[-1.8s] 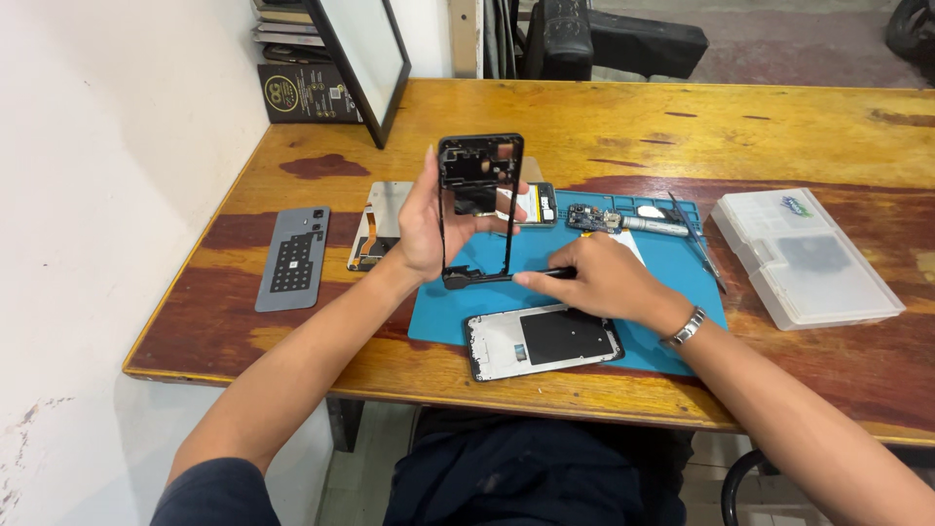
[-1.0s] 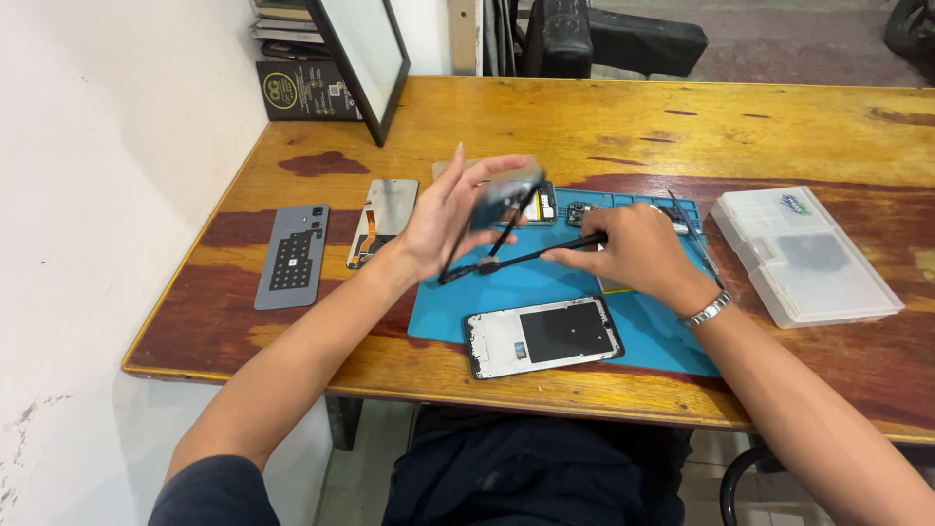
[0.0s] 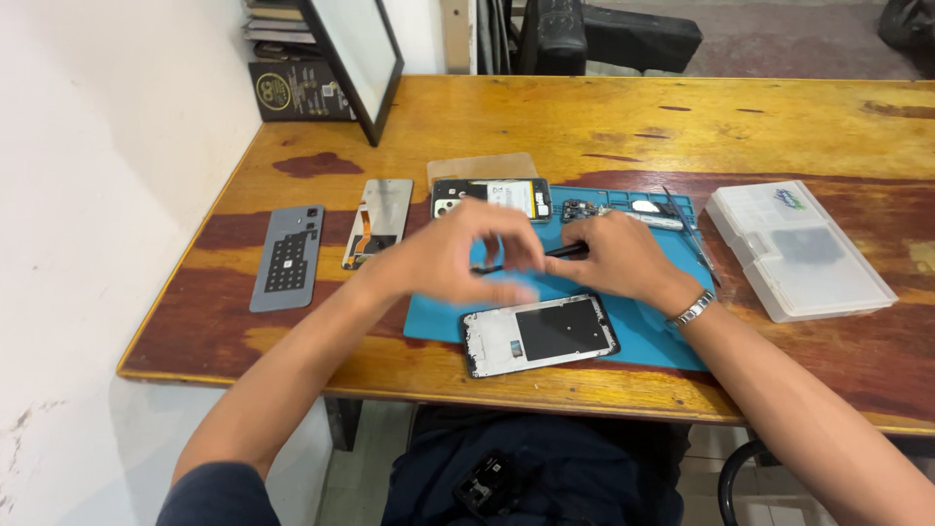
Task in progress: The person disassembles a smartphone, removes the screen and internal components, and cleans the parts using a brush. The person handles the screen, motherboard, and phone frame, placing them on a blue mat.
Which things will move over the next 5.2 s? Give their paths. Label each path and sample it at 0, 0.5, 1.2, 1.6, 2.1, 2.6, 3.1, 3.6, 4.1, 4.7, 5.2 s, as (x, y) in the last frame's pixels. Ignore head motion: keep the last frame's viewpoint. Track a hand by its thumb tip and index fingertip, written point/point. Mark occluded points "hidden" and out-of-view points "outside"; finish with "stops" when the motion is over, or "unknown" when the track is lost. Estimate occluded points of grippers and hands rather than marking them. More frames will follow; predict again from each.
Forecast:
black hollow phone frame: (489, 489) (558, 517) (494, 175) (540, 171) (506, 182) (484, 164) (470, 161) (466, 153) (461, 153) (460, 157) (471, 164)
black cleaning brush: (535, 259) (527, 256) (550, 176) (535, 192) (543, 221) (544, 219) (543, 224) (533, 209) (551, 212) stops
left hand: (532, 303)/(537, 272) outside/(595, 521) (444, 122)/(511, 110) (482, 131)/(547, 108) (450, 128)/(504, 120) (412, 119)/(471, 101) (396, 122)/(458, 99) (389, 114)/(453, 89) (385, 113)/(451, 90) (389, 115)/(457, 98) (386, 110)/(466, 107)
right hand: (538, 268)/(569, 257) (534, 265)/(577, 260) (575, 193)/(583, 237) (555, 209)/(576, 257) (563, 226)/(624, 258) (563, 227)/(593, 256) (562, 229)/(602, 258) (552, 209)/(588, 251) (567, 211)/(589, 230) (552, 223)/(591, 249) (551, 219)/(586, 236)

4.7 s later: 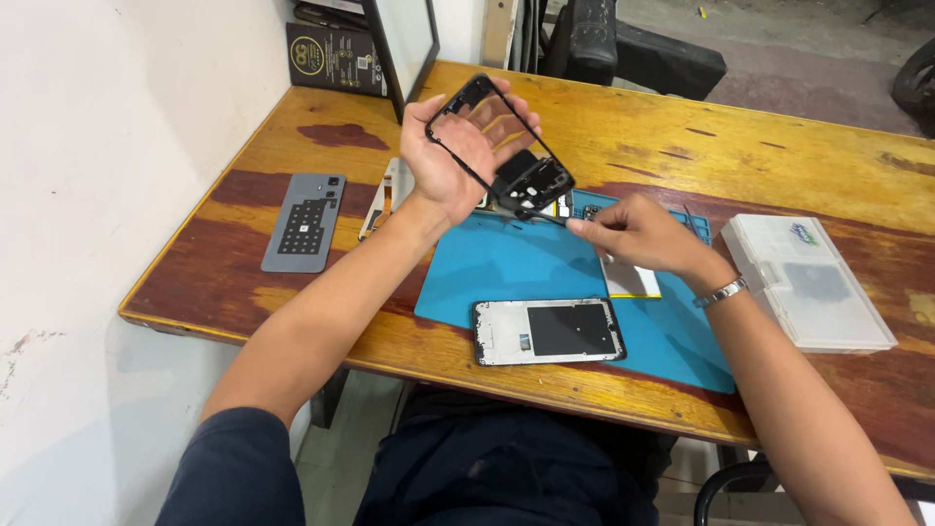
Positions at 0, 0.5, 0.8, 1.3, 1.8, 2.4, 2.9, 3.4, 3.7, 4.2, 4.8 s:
black hollow phone frame: (500, 146) (509, 155) (499, 139) (498, 138) (508, 175) (515, 193) (517, 188) stops
black cleaning brush: (567, 222) (568, 217) (569, 214) (571, 212) (575, 227) (572, 239) (565, 239) (562, 242) (546, 245) (546, 244) (534, 249)
left hand: (435, 94)/(506, 87) (434, 88)/(513, 98) (411, 77)/(496, 83) (415, 77)/(497, 84) (484, 92)/(539, 128) (495, 96)/(559, 158) (484, 106)/(560, 175) stops
right hand: (574, 227)/(608, 259) (574, 223)/(605, 245) (581, 220)/(609, 244) (584, 218)/(606, 238) (586, 234)/(623, 233) (579, 245)/(618, 243) (575, 248)/(615, 246) (573, 252)/(616, 248) (556, 256)/(598, 247) (554, 255)/(592, 241) (541, 261)/(578, 247)

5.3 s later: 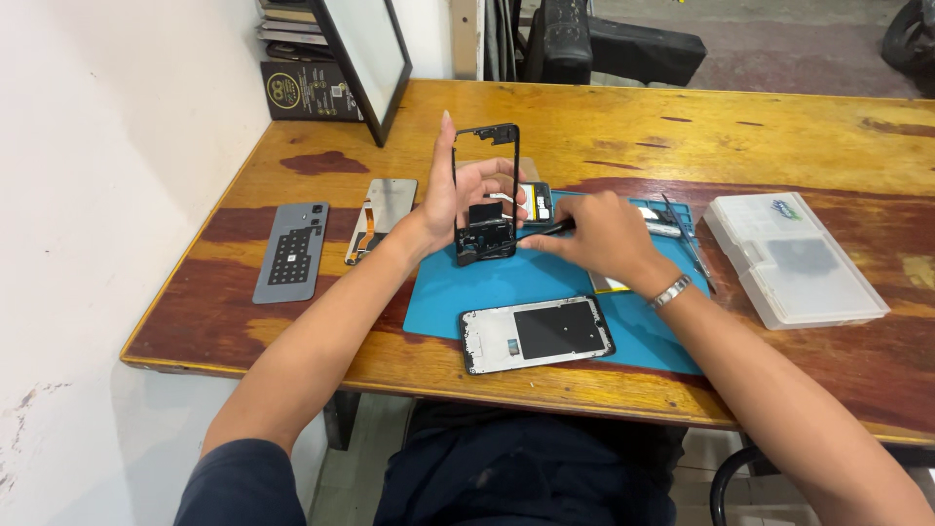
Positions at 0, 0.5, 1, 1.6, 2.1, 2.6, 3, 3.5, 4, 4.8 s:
black hollow phone frame: (485, 191) (488, 191) (492, 194) (486, 194) (486, 196) (479, 193) (483, 194) (489, 197) (493, 198) (504, 203)
black cleaning brush: (519, 240) (517, 243) (517, 241) (521, 231) (522, 238) (522, 228) (532, 223) (552, 221) (557, 234) (560, 227)
left hand: (437, 121)/(522, 182) (438, 119)/(524, 183) (442, 119)/(529, 182) (439, 119)/(525, 181) (437, 123)/(523, 186) (422, 127)/(515, 175) (425, 127)/(518, 176) (437, 129)/(524, 181) (443, 130)/(531, 183) (488, 133)/(537, 193)
right hand: (526, 254)/(564, 231) (525, 255)/(561, 229) (526, 251)/(559, 226) (528, 244)/(567, 228) (530, 250)/(572, 233) (531, 239)/(573, 228) (540, 235)/(582, 222) (560, 234)/(611, 222) (566, 246)/(613, 229) (569, 234)/(619, 217)

